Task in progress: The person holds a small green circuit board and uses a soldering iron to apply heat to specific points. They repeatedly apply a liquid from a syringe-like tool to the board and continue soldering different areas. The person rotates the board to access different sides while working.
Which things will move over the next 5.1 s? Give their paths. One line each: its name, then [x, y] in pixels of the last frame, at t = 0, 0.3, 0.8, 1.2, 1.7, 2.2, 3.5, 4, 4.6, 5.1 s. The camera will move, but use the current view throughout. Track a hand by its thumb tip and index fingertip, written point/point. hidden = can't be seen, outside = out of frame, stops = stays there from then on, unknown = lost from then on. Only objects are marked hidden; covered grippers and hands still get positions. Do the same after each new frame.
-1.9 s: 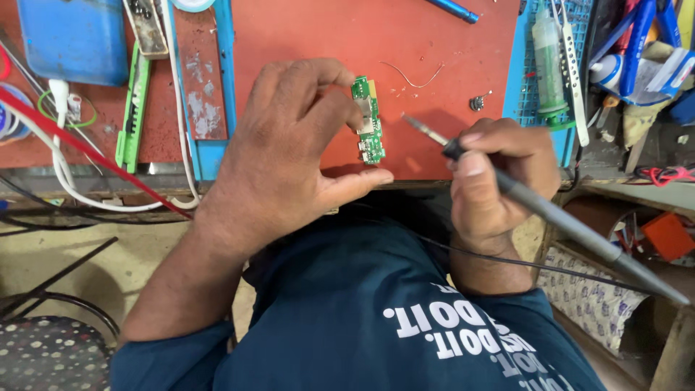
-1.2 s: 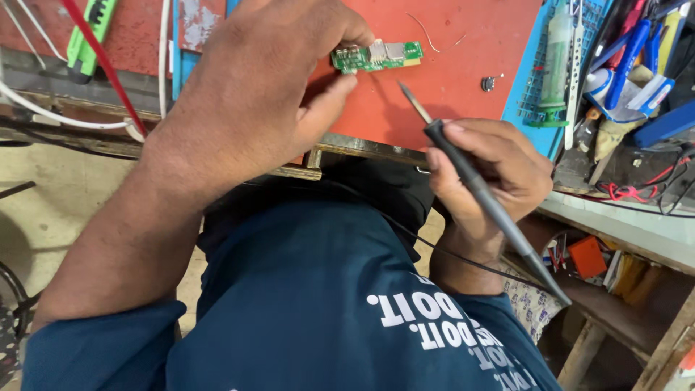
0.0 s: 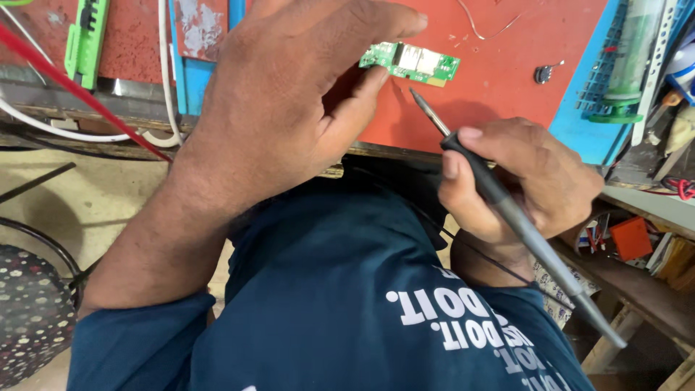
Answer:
gray soldering iron: [506, 206] [488, 208] [488, 208] [488, 206] [488, 207] [506, 210] [490, 207] stops
left hand: [360, 76]/[391, 35] [363, 81]/[393, 29] [372, 80]/[395, 28] [376, 84]/[396, 33] [377, 84]/[397, 34] [373, 82]/[400, 24] [380, 84]/[401, 29] stops
right hand: [449, 147]/[473, 130] [431, 148]/[450, 134] [430, 142]/[449, 127] [430, 142]/[452, 128] [428, 142]/[452, 126] [444, 152]/[476, 140] [434, 145]/[451, 133] stops

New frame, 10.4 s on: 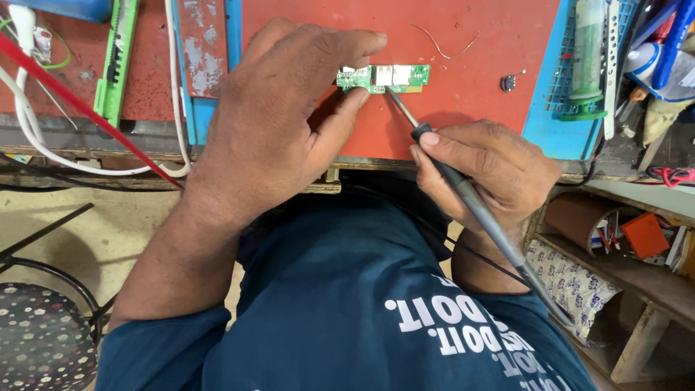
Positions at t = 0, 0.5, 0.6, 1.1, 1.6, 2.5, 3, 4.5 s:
small green circuit board: [382, 78] [385, 77] [385, 77] [358, 69] [384, 74] [394, 96] [396, 91] [401, 88]
gray soldering iron: [475, 203] [486, 207] [499, 214] [597, 117] [665, 212] [584, 151] [593, 140] [583, 145]
green flux syringe: [587, 58] [587, 58] [587, 58] [587, 58] [658, 121] [511, 106] [509, 91] [498, 97]
left hand: [358, 97]/[367, 48] [360, 94]/[368, 44] [358, 95]/[369, 47] [338, 99]/[330, 47] [351, 146]/[399, 15] [396, 156]/outside [392, 154]/outside [396, 158]/outside
right hand: [413, 147]/[429, 133] [425, 154]/[449, 140] [443, 165]/[469, 152] [552, 56]/[646, 36] [627, 160]/outside [547, 117]/[617, 112] [557, 98]/[623, 99] [551, 106]/[613, 112]

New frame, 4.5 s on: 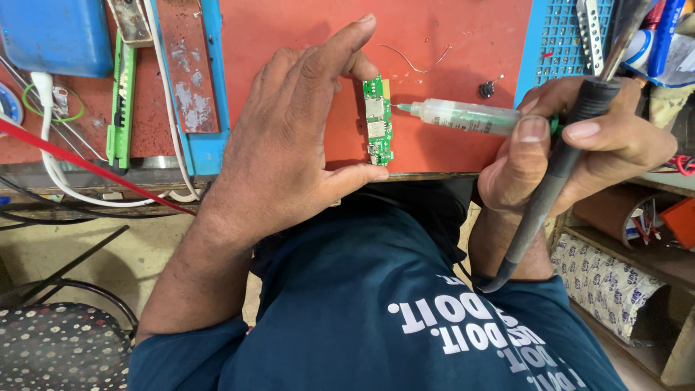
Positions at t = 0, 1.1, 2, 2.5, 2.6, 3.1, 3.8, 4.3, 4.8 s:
small green circuit board: [378, 119] [371, 115] [361, 109] [368, 113] [368, 111] [370, 107] stops
gray soldering iron: [565, 157] [640, 195] [512, 216] [522, 212] [560, 206] [520, 197] [502, 207] stops
green flux syringe: [476, 117] [556, 73] stops
left hand: [385, 180]/[367, 22] [381, 188]/[370, 46] [354, 128]/[364, 92] [361, 126]/[370, 85] [356, 128]/[367, 87] [351, 124]/[367, 84] [354, 122]/[366, 77] stops
right hand: [529, 122]/[590, 123] [621, 142]/[677, 118] [442, 168]/[462, 148] [483, 205]/[479, 157] [536, 211]/[514, 155] [484, 178]/[503, 155] [432, 157]/[443, 147] [434, 156]/[441, 148] [437, 152]/[446, 144]

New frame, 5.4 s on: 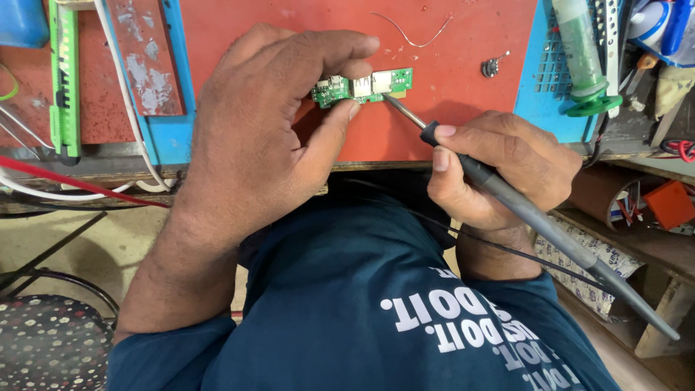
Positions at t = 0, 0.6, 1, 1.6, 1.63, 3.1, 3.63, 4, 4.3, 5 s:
gray soldering iron: [515, 202] [517, 204] [518, 203] [520, 203] [520, 203] [517, 204] [517, 207] [517, 206] [515, 206] [526, 211]
right hand: [433, 140]/[448, 132] [434, 138]/[451, 131] [435, 139]/[452, 131] [437, 139]/[452, 131] [437, 139]/[452, 131] [438, 138]/[453, 133] [435, 142]/[453, 134] [436, 141]/[452, 133] [437, 141]/[452, 136] [452, 159]/[482, 142]

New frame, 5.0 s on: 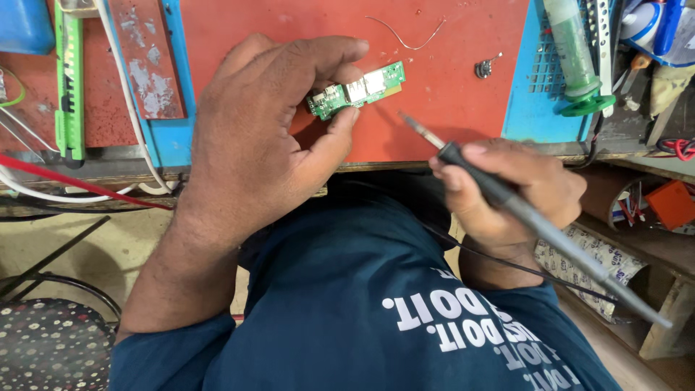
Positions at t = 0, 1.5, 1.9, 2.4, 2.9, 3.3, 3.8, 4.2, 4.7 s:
gray soldering iron: [521, 210] [493, 208] stops
right hand: [449, 159]/[478, 142] [419, 140]/[435, 131] [420, 139]/[438, 130] [422, 137]/[441, 131] [422, 137]/[441, 131] [423, 138]/[442, 131] [421, 140]/[439, 133] stops

